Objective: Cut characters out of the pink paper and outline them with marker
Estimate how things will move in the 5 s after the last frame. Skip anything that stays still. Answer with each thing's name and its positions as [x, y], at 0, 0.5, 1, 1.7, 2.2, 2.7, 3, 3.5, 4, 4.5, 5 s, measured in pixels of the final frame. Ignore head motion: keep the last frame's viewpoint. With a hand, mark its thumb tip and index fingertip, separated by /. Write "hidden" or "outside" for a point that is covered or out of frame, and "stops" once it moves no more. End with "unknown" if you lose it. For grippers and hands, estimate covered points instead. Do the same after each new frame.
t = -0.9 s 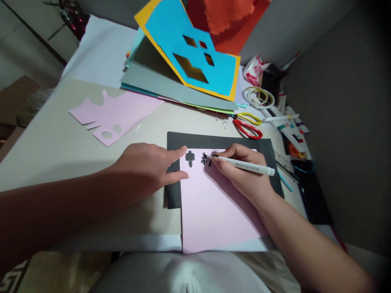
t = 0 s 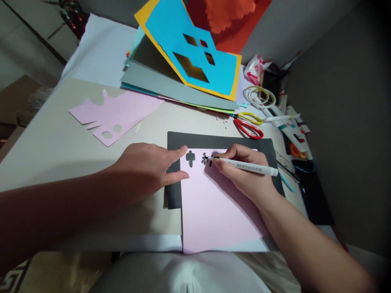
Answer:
right hand: [215, 160]/[223, 165] [214, 160]/[221, 164] [215, 161]/[224, 167] [217, 161]/[226, 167] [215, 161]/[223, 168] [215, 162]/[223, 167] [215, 164]/[222, 168] [215, 161]/[223, 166] [215, 165]/[223, 169] [215, 167]/[224, 171] [215, 168]/[224, 173]

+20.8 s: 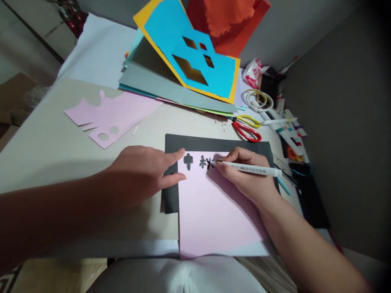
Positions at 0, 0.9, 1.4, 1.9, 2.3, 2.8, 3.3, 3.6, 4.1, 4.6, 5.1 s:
right hand: [218, 164]/[227, 169] [219, 162]/[227, 167] [219, 164]/[228, 170] [218, 165]/[228, 172] [218, 168]/[228, 173] stops

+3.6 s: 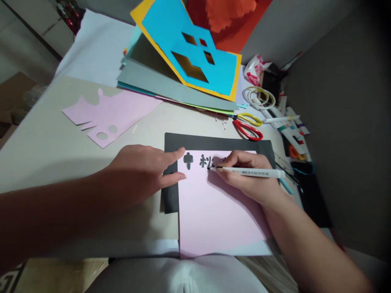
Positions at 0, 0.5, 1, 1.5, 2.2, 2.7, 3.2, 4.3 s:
white marker pen: [247, 171] [248, 172] [248, 170] [248, 171] [250, 170] [250, 168] [249, 168] [250, 163]
right hand: [218, 171]/[227, 174] [219, 170]/[226, 174] [219, 169]/[229, 173] [217, 170]/[228, 174] [220, 171]/[229, 173] [220, 168]/[230, 171] [220, 168]/[229, 172] [220, 160]/[230, 166]

